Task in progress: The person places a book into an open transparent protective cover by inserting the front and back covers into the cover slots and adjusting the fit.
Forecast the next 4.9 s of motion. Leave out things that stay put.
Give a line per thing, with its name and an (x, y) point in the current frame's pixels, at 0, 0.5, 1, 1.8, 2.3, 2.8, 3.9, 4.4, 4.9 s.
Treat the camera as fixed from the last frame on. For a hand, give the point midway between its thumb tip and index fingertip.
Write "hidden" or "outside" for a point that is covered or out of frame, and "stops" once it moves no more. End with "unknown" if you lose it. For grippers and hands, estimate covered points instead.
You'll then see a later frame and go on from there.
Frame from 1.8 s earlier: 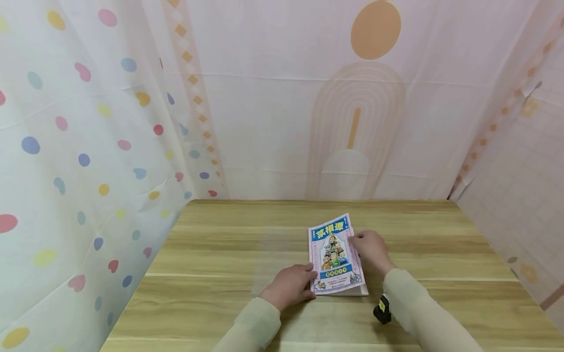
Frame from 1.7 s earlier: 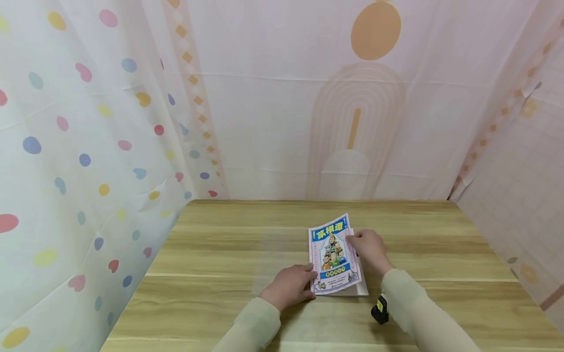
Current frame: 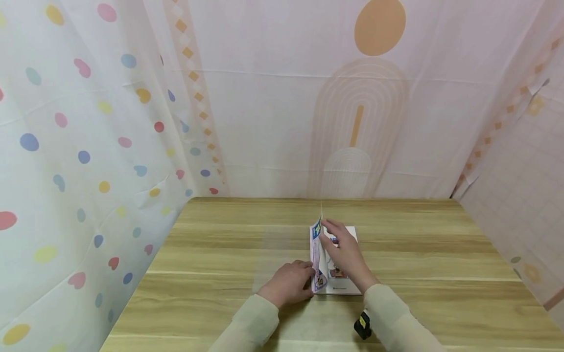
transparent plastic book cover: (293, 250) (293, 250) (293, 250) (290, 246) (289, 245) (286, 244) (284, 244) stops
left hand: (300, 282) (303, 279) (284, 261) (277, 257) (277, 258) (275, 260) (273, 258) stops
right hand: (307, 227) (301, 229) (298, 234) (296, 239) (296, 242) (292, 247) (291, 250) stops

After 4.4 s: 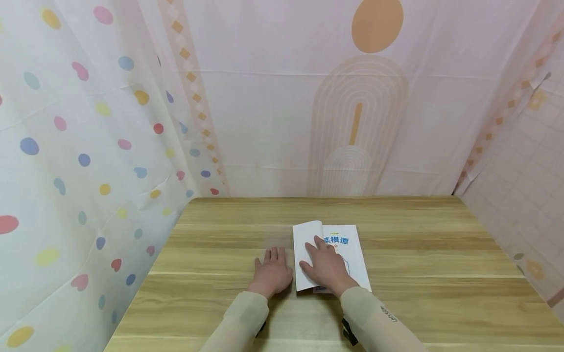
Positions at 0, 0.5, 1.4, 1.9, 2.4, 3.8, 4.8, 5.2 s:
transparent plastic book cover: (284, 243) (283, 243) (281, 242) (280, 242) (279, 242) (273, 243) stops

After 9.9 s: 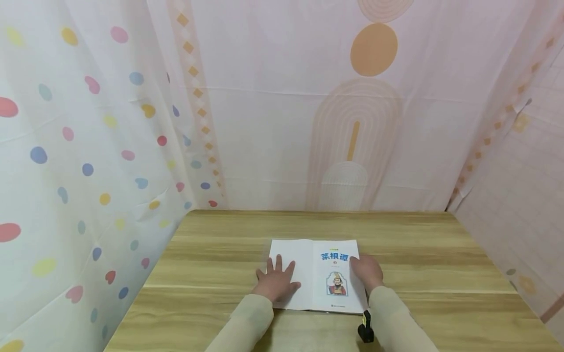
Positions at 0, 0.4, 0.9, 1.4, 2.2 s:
right hand: (343, 258) (344, 259) (344, 260) (342, 257) (321, 241)

